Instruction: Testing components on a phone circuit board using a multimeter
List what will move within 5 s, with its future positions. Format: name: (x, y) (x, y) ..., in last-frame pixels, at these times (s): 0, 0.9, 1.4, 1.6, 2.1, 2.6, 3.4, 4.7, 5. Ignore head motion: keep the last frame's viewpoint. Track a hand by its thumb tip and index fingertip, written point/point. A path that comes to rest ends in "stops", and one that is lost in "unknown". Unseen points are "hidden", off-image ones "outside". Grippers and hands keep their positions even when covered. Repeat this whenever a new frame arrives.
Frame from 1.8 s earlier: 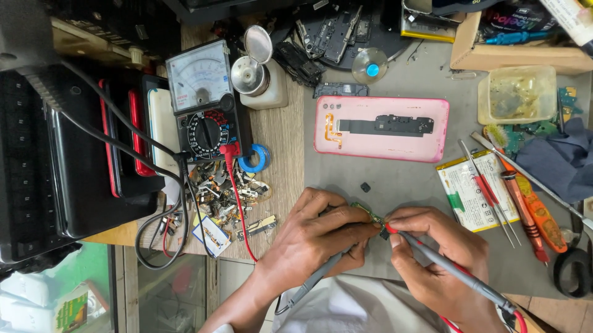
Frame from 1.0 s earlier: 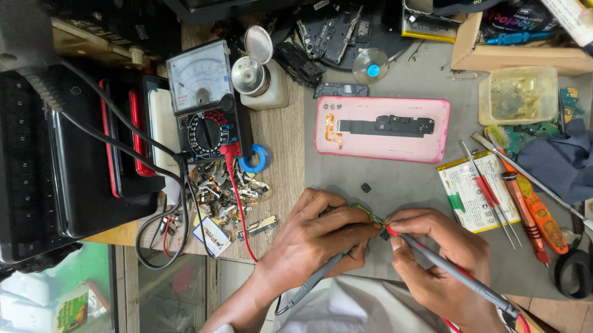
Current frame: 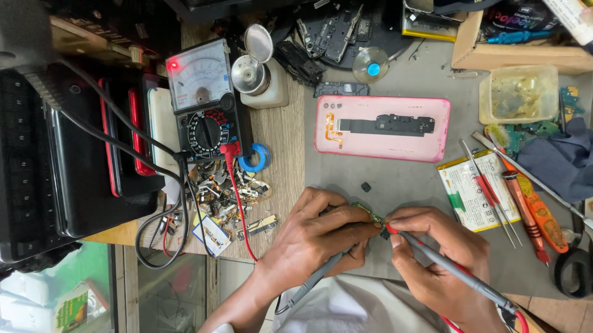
left hand: (362, 228)/(379, 226) (362, 229)/(379, 227) (362, 230)/(378, 228) (361, 229)/(378, 228) (362, 227)/(378, 228) (368, 233)/(368, 230) stops

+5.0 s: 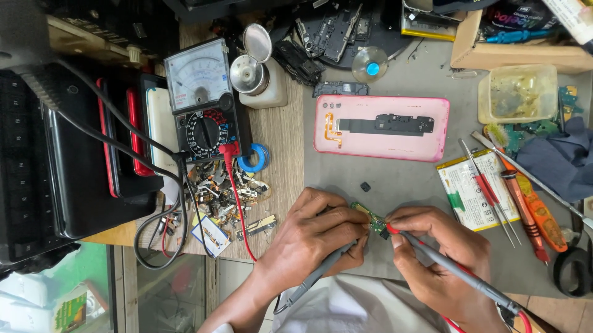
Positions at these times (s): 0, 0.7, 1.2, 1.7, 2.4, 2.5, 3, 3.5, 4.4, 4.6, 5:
left hand: (366, 234)/(369, 231) (368, 234)/(367, 231) (369, 236)/(367, 231) (369, 237)/(367, 231) (367, 235)/(368, 231) (369, 236)/(367, 232) (367, 235)/(368, 232) (359, 231)/(377, 229) stops

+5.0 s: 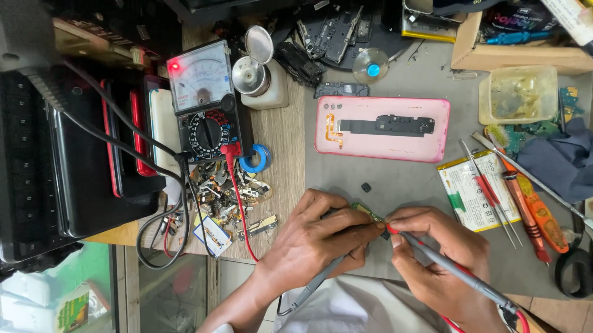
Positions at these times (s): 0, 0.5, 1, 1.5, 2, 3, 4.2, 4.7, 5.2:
grey multimeter probe with red tip: (450, 266) (456, 268) (454, 273) (455, 289) (462, 271) (460, 274) (454, 269) stops
grey multimeter probe with black lead: (323, 274) (320, 266) (321, 261) (321, 261) (311, 269) (318, 262) stops
left hand: (359, 228)/(380, 225) (364, 231)/(378, 225) (370, 229)/(374, 221) (366, 228)/(371, 222) (365, 243)/(373, 244) (362, 227)/(371, 229) (363, 227)/(372, 225) stops
right hand: (400, 236)/(396, 232) (406, 237)/(402, 226) (406, 241)/(401, 238) (396, 258)/(390, 255) (415, 234)/(409, 226) (410, 240)/(408, 233) (405, 236)/(397, 231) stops

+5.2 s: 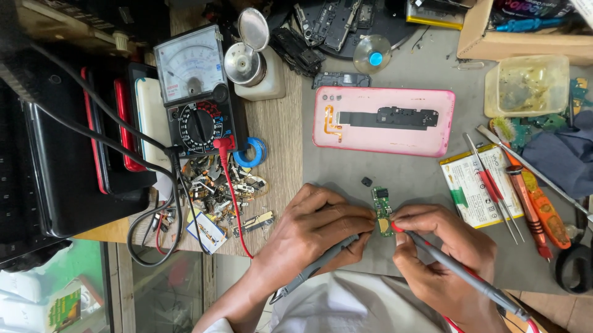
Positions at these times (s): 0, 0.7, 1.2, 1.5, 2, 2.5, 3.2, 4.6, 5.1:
grey multimeter probe with red tip: (458, 269) (458, 269) (458, 269) (458, 269) (458, 270) (458, 270) (459, 270) (458, 268) (451, 256)
left hand: (365, 223)/(374, 222) (365, 225)/(375, 223) (364, 224)/(374, 223) (365, 223)/(375, 223) (367, 225)/(373, 225) (367, 226)/(372, 224) (367, 225)/(375, 223) (364, 225)/(373, 225) (352, 235)/(359, 241)

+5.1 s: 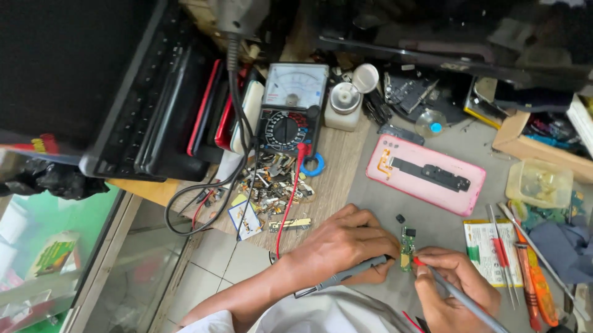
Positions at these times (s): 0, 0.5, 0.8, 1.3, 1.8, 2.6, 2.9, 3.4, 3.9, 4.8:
grey multimeter probe with red tip: (461, 297) (458, 281) (457, 261) (484, 297) (472, 308) (469, 305) (470, 303) (469, 302) (469, 303) (468, 307)
left hand: (388, 251)/(393, 257) (378, 268)/(381, 272) (382, 265)/(385, 265) (382, 258)/(387, 266) (389, 259)/(398, 262) (393, 258)/(398, 258) (391, 256)/(397, 257) (385, 249)/(392, 257) (389, 250)/(394, 256) (391, 253)/(399, 255)
right hand: (422, 265)/(417, 261) (432, 258)/(428, 250) (436, 249)/(434, 236) (434, 267)/(432, 262) (433, 277)/(431, 272) (430, 273)/(429, 269) (433, 275)/(430, 270) (432, 270)/(430, 267) (432, 273)/(430, 268) (428, 272)/(427, 271)

